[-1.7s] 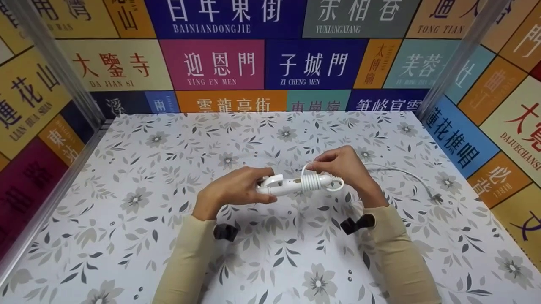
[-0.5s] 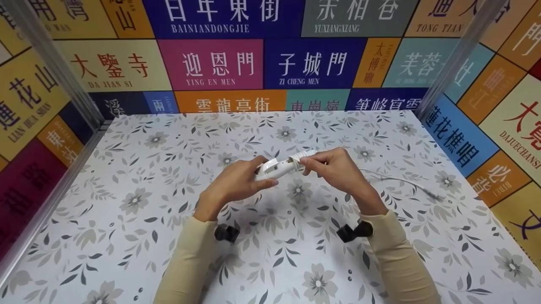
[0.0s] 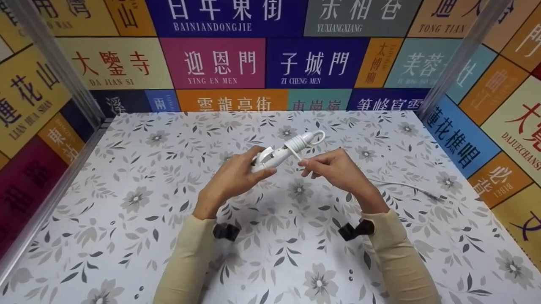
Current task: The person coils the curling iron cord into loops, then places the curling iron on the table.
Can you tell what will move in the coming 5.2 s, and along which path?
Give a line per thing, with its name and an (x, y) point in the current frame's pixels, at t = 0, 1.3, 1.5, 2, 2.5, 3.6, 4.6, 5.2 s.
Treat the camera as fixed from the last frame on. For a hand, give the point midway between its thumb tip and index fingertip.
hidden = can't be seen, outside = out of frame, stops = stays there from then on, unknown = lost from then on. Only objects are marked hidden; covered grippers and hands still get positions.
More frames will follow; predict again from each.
white curling iron with cord: (276, 158) (284, 169) (286, 180) (288, 195) (286, 184) (281, 152) (285, 153) (289, 181)
left hand: (278, 158) (283, 171) (286, 181) (285, 198) (285, 186) (280, 158) (283, 160) (286, 183)
right hand: (307, 162) (315, 163) (316, 166) (310, 171) (305, 166) (310, 158) (313, 155) (319, 164)

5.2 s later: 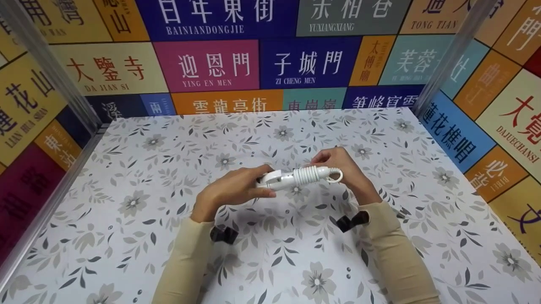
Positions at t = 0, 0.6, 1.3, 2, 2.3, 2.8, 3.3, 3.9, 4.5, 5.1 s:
white curling iron with cord: (285, 181) (284, 193) (281, 177) (274, 156) (269, 152) (267, 149) (268, 149) (278, 169) (283, 194) (283, 191)
left hand: (281, 183) (282, 194) (278, 178) (271, 158) (267, 154) (264, 150) (265, 152) (273, 173) (279, 197) (281, 193)
right hand: (314, 163) (306, 169) (298, 160) (297, 156) (299, 156) (299, 159) (302, 160) (304, 163) (304, 174) (300, 171)

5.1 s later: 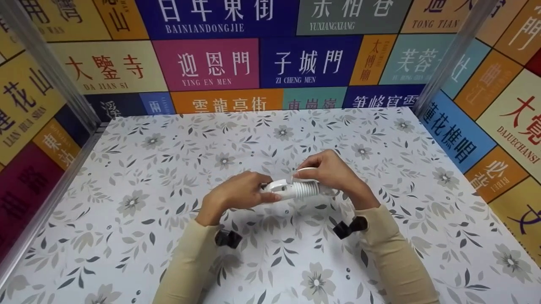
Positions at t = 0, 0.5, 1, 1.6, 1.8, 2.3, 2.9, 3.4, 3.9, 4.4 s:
white curling iron with cord: (283, 191) (281, 181) (277, 167) (272, 155) (270, 153) (265, 147) (266, 151) (271, 161) (278, 181) (284, 195)
left hand: (281, 193) (282, 183) (276, 167) (269, 156) (266, 154) (262, 150) (262, 152) (268, 161) (276, 178) (282, 192)
right hand: (300, 171) (297, 165) (294, 158) (293, 157) (292, 159) (297, 167) (298, 169) (300, 167) (305, 170) (306, 173)

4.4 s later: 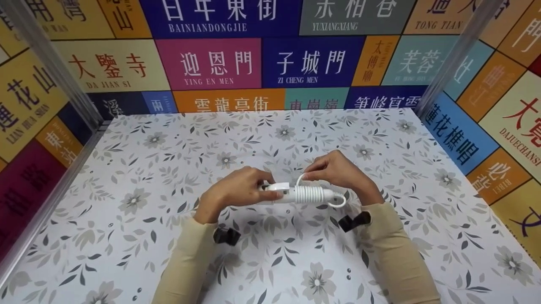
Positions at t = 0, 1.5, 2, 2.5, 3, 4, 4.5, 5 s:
white curling iron with cord: (285, 195) (278, 168) (272, 161) (268, 159) (267, 158) (273, 166) stops
left hand: (283, 191) (276, 167) (269, 159) (264, 157) (264, 157) (273, 165) stops
right hand: (307, 173) (295, 161) (291, 166) (291, 169) (290, 168) (286, 163) (286, 161) (296, 156)

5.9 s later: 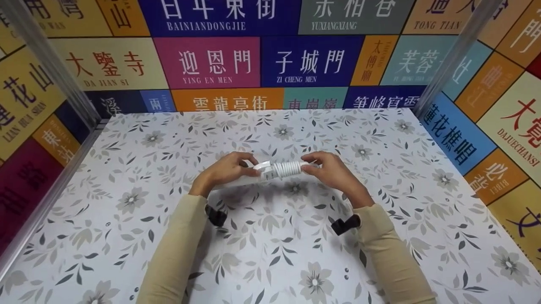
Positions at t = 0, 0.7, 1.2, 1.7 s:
white curling iron with cord: (269, 172) (266, 179) (266, 181) (264, 183)
left hand: (265, 167) (261, 172) (262, 174) (259, 176)
right hand: (307, 159) (302, 167) (302, 172) (299, 175)

